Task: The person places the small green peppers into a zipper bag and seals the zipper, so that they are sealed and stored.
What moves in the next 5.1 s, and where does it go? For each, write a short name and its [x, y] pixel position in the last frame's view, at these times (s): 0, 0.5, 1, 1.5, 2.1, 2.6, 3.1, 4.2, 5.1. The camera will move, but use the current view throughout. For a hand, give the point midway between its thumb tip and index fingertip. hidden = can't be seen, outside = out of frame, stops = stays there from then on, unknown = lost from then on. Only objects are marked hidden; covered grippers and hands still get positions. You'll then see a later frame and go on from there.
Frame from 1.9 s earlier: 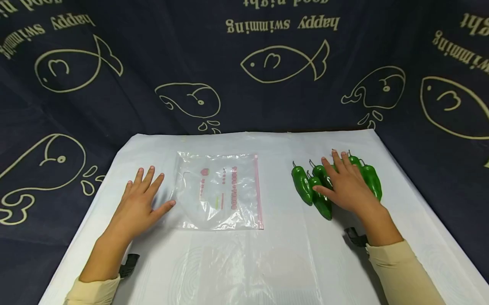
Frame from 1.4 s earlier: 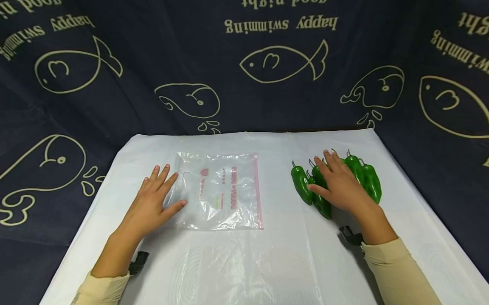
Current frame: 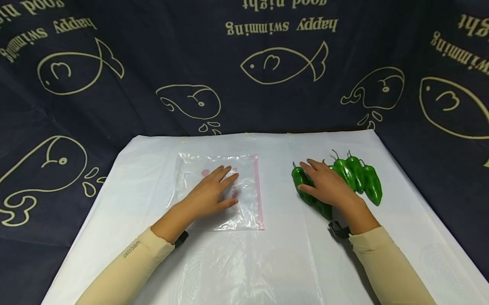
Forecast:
small green pepper: [303, 186] [303, 186] [303, 186] [303, 186] [303, 186] [302, 186] [300, 186] [295, 183] [286, 181]
left hand: [238, 188] [253, 188] [259, 189] [261, 187] [260, 191] [258, 191] stops
right hand: [302, 176] [300, 176] [299, 176] [297, 175] [297, 175] [296, 175] [294, 175] [292, 172] [283, 171]

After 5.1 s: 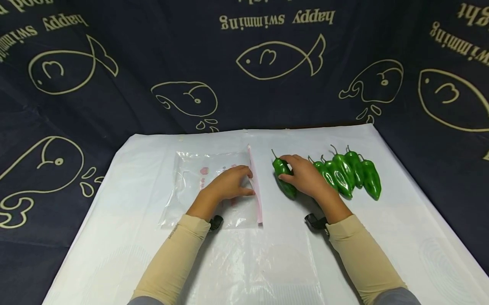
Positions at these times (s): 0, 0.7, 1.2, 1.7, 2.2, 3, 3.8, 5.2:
small green pepper: [284, 178] [275, 177] [270, 177] [266, 179] [265, 183] [264, 185] [260, 186] [252, 191]
right hand: [281, 167] [273, 165] [269, 165] [265, 167] [264, 170] [263, 173] [261, 175] [259, 176]

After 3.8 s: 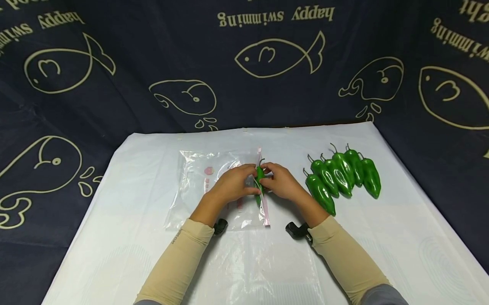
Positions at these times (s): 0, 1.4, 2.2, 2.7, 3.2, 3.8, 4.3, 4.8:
small green pepper: [259, 185] [251, 190] stops
right hand: [260, 174] [259, 175] [271, 172] [290, 171] [314, 173] [317, 178] [316, 181] [315, 182]

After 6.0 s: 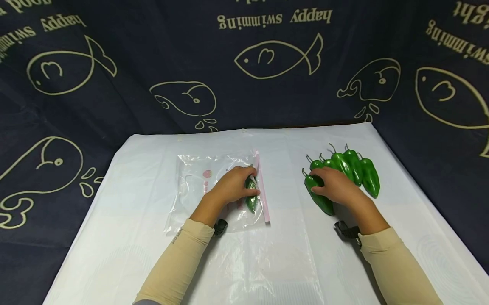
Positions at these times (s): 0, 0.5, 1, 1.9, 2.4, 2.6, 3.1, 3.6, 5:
small green pepper: [319, 195] [312, 189] [301, 188] [285, 186] [274, 186] [271, 186] [265, 186] stops
right hand: [313, 183] [309, 176] [297, 175] [281, 174] [272, 173] [268, 173] [263, 174] stops

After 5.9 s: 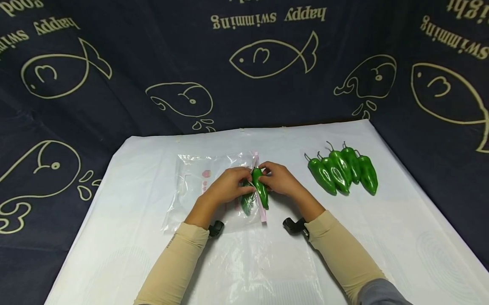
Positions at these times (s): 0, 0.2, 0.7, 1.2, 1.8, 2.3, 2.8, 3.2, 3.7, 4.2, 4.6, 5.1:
small green pepper: [260, 187] [259, 187] [259, 187] [252, 189] stops
right hand: [259, 174] [258, 174] [260, 176] [258, 175] [261, 175] [275, 168] [299, 163] [315, 160] [318, 163] [317, 166] stops

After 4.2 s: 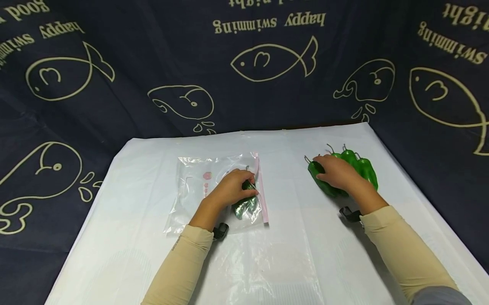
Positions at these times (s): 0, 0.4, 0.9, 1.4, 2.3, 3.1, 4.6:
small green pepper: [322, 179] [321, 179] [320, 180] [317, 181] [300, 181] [279, 183] [260, 186]
right hand: [317, 168] [317, 169] [314, 170] [312, 171] [297, 168] [278, 170] [262, 178]

